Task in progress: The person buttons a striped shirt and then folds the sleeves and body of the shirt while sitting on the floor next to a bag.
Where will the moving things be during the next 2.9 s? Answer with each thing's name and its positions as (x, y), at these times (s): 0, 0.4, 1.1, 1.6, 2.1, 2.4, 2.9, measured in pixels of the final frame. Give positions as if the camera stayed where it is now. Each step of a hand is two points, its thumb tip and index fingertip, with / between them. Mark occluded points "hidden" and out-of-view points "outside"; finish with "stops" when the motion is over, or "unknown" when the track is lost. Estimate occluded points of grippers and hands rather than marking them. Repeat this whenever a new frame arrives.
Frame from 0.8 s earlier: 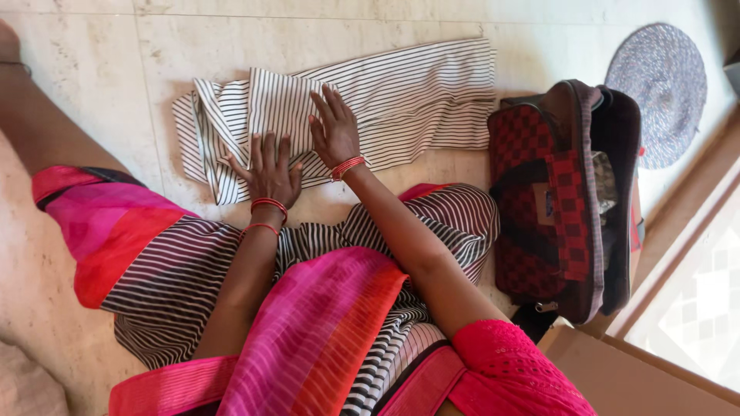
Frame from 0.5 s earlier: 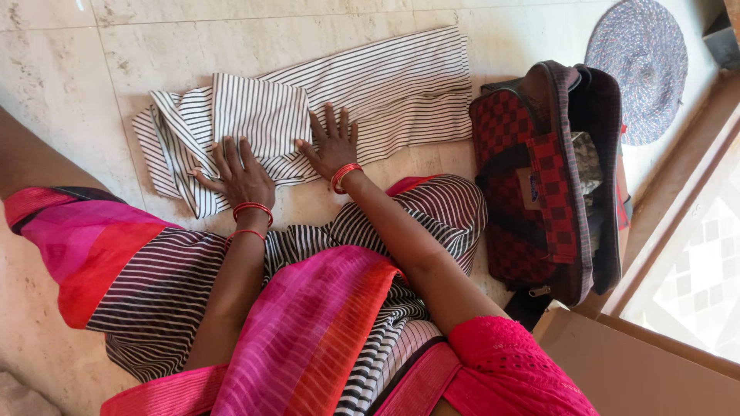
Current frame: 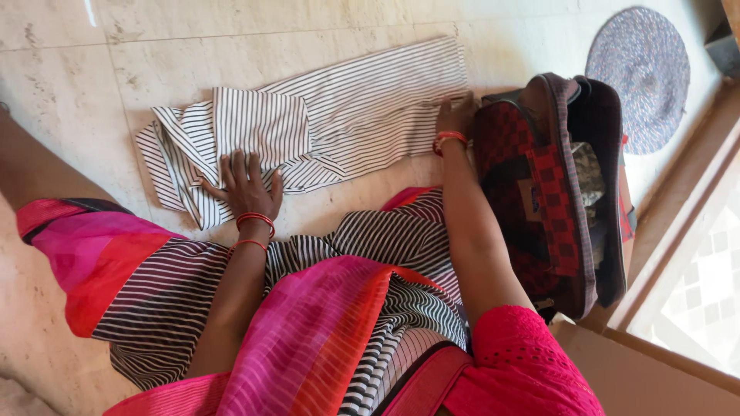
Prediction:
white shirt with dark stripes: (306, 129) (311, 125) (313, 131) (334, 132) (300, 137) (296, 129) (302, 125)
left hand: (275, 173)/(254, 156) (278, 171)/(255, 154) (275, 172)/(258, 156) (257, 170)/(243, 152) (225, 175)/(205, 168) (228, 176)/(218, 167) (243, 169)/(241, 177)
right hand: (443, 94)/(473, 86) (436, 104)/(457, 106) (438, 107)/(452, 108) (475, 90)/(489, 91) (328, 102)/(330, 92) (245, 213)/(225, 189) (291, 173)/(301, 145)

